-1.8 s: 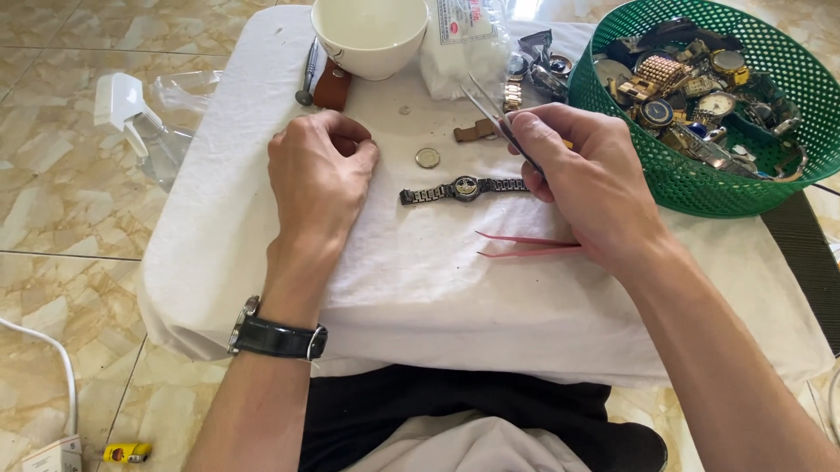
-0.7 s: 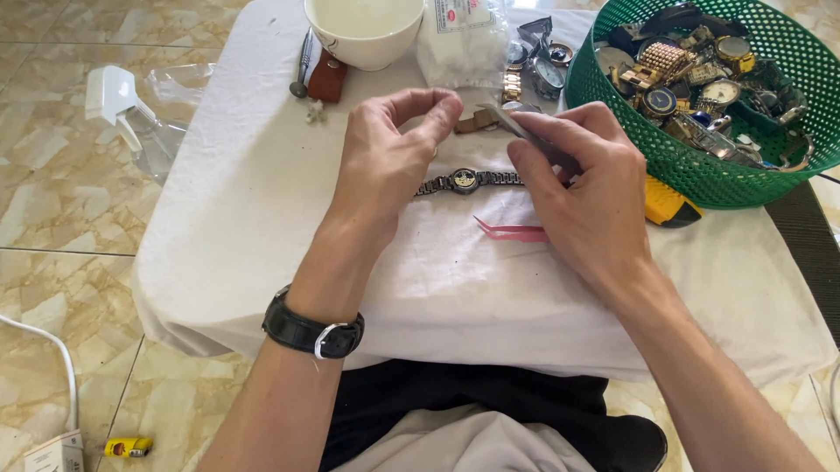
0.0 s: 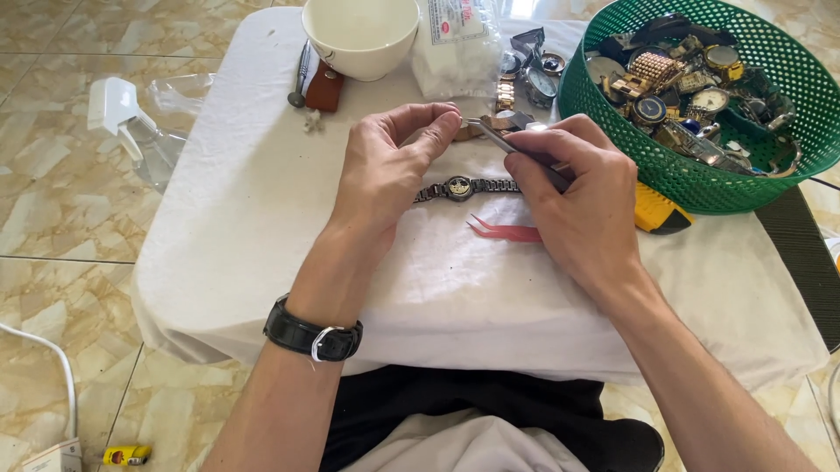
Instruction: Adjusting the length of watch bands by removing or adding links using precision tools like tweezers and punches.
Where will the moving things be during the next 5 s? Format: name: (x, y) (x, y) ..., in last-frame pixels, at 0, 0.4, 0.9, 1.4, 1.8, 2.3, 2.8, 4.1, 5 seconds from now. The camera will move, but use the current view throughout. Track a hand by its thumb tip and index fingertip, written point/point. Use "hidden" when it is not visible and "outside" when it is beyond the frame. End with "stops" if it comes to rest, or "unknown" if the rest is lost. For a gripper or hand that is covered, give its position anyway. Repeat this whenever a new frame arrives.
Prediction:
silver metal tweezers: (514, 151) (515, 153) (519, 172) (511, 190) stops
left hand: (459, 124)/(460, 120) (459, 127)/(463, 123) (466, 202)/(452, 177) (462, 199)/(459, 167) (463, 199)/(457, 167) (466, 196)/(454, 170) (471, 195)/(457, 170) (471, 198)/(460, 169) (468, 198)/(473, 172)
right hand: (511, 164)/(506, 141) (511, 164)/(506, 142) (538, 179)/(524, 165) (532, 196)/(514, 186) (527, 194)/(516, 186) (530, 192)/(514, 183) (528, 187)/(515, 182) (524, 196)/(515, 183) (521, 199)/(513, 187)

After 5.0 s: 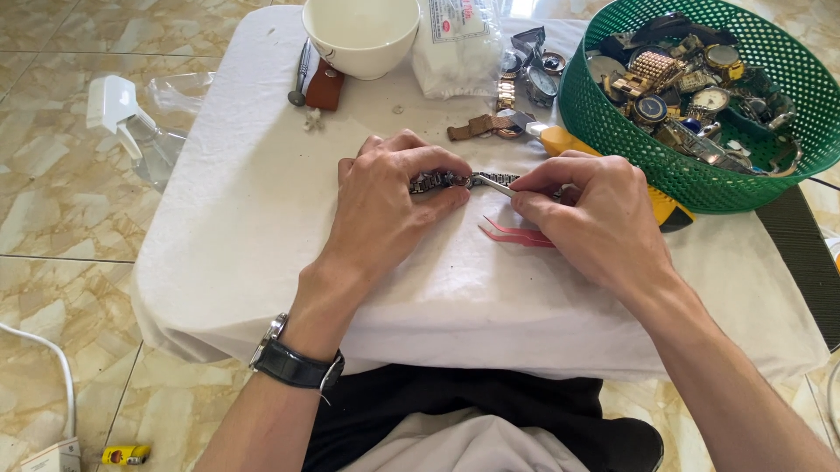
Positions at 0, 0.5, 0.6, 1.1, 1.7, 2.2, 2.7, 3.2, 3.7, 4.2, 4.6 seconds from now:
left hand: (467, 198)/(471, 172) (463, 195)/(468, 175) (461, 195)/(466, 173) (463, 194)/(455, 158) (465, 191)/(457, 169) (465, 193)/(455, 166) (463, 200)/(458, 180) (464, 200)/(459, 178) (461, 197)/(461, 178) (449, 195)/(451, 173) (467, 193)/(455, 167)

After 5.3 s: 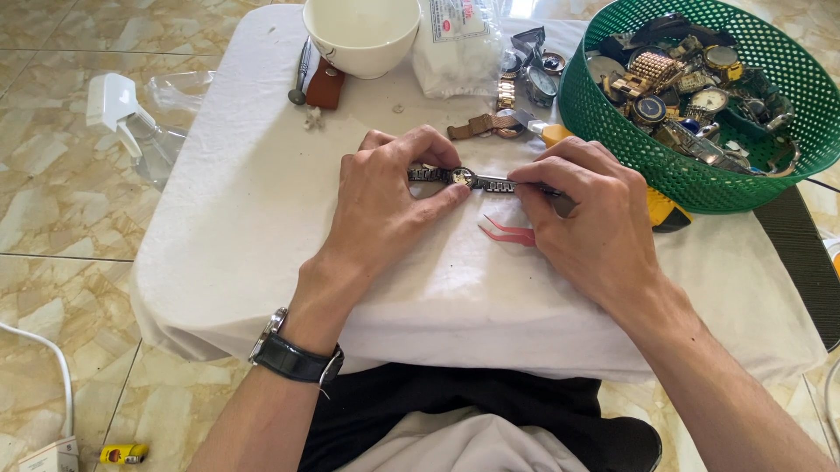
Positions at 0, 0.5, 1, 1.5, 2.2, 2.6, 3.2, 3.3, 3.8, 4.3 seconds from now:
left hand: (464, 194)/(458, 168) (463, 193)/(457, 168) (465, 192)/(458, 171) (463, 194)/(467, 176) (460, 189)/(458, 183) (463, 182)/(466, 171) (462, 191)/(451, 153) (463, 195)/(450, 151) (467, 199)/(455, 149) (467, 197)/(456, 154)

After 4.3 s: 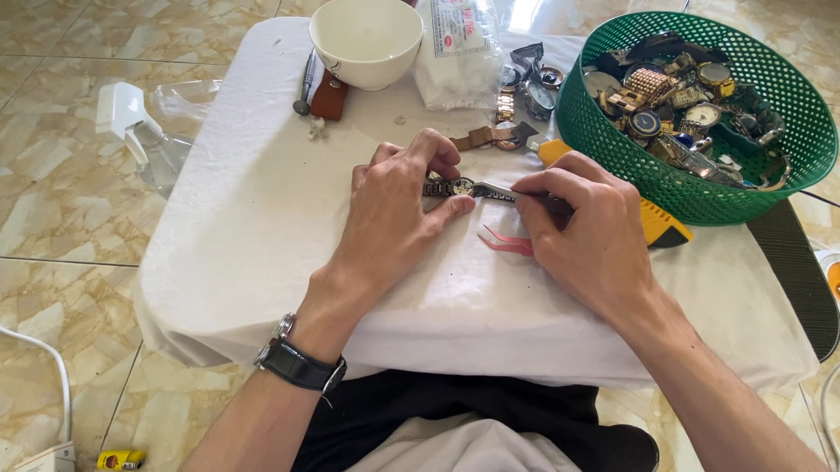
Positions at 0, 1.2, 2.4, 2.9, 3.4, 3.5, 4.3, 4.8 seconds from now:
silver metal tweezers: (517, 195) (517, 195) (517, 195) (518, 195) (517, 194) (517, 194) (535, 184) (528, 186)
left hand: (468, 205)/(458, 163) (466, 205)/(468, 153) (463, 203)/(471, 192) (462, 202)/(464, 184) (464, 199)/(466, 167) (462, 201)/(471, 176) (464, 197)/(471, 184) (463, 198)/(461, 189)
right hand: (529, 206)/(517, 193) (529, 205)/(517, 193) (529, 205)/(515, 190) (528, 206)/(517, 191) (530, 206)/(518, 191) (528, 206)/(518, 191) (538, 192)/(531, 174) (533, 197)/(527, 179)

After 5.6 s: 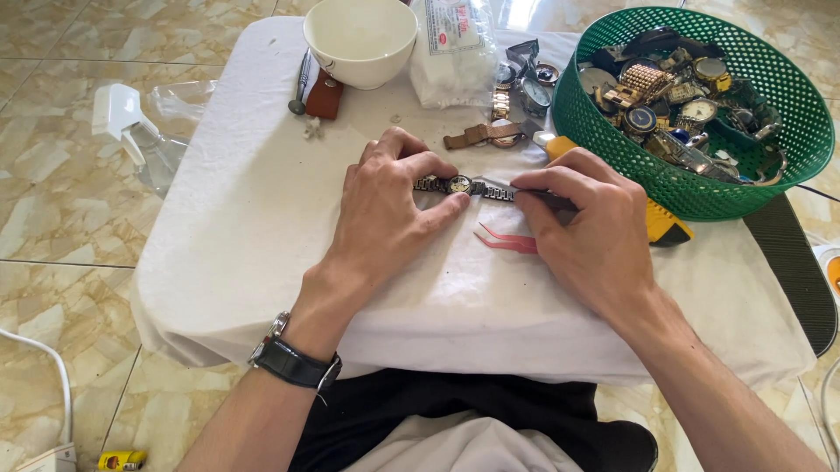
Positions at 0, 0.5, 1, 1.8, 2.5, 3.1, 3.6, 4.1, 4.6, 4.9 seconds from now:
silver metal tweezers: (517, 191) (513, 195) (511, 196) (513, 197) (515, 196) (524, 188) (544, 166) (536, 173) (534, 175) (532, 179)
left hand: (463, 197)/(451, 176) (463, 198)/(453, 179) (462, 196)/(452, 178) (462, 199)/(454, 181) (464, 197)/(454, 176) (461, 169)/(447, 173) (454, 167)/(450, 183) stops
right hand: (527, 202)/(514, 184) (524, 201)/(511, 188) (522, 204)/(507, 190) (524, 211)/(509, 199) (524, 207)/(510, 193) (514, 203)/(516, 158) (535, 178)/(538, 155) (530, 185)/(530, 164) (526, 188)/(527, 165) (524, 192)/(525, 167)

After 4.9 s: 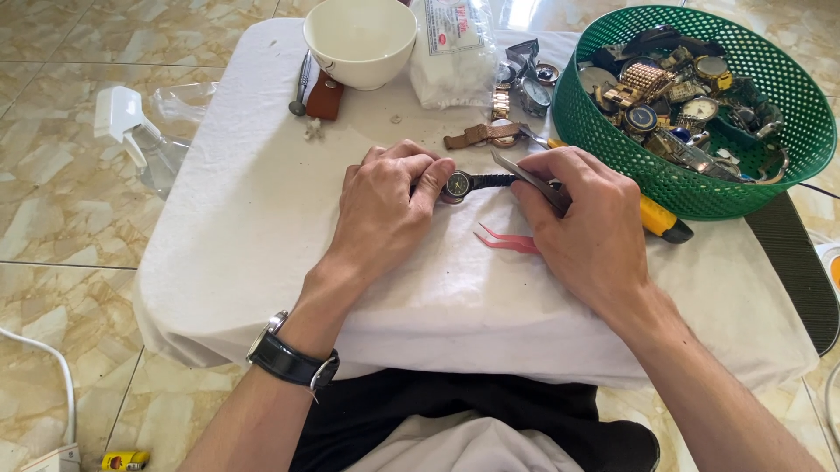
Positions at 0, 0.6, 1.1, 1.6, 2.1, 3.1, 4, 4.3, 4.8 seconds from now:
silver metal tweezers: (530, 178) (520, 187) (536, 171) (542, 168) (557, 164) (581, 130) (591, 142) (586, 142) (512, 165)
small watch with dark metal link band: (457, 184) (457, 185) (462, 183) (465, 176) (468, 176) (467, 160) (457, 151) (454, 150) (459, 158)
left hand: (451, 167)/(447, 179) (453, 168)/(448, 180) (461, 168)/(450, 182) (451, 169)/(446, 170) (468, 203)/(456, 176) (476, 192)/(446, 173) (463, 183)/(445, 126) (461, 183)/(450, 112) (466, 194)/(460, 134)
right hand: (523, 191)/(523, 167) (501, 199)/(498, 157) (509, 185)/(510, 176) (515, 182)/(515, 174) (518, 178)/(520, 172) (509, 140)/(518, 123) (513, 162)/(514, 128) (517, 160)/(508, 139) (511, 174)/(496, 167)

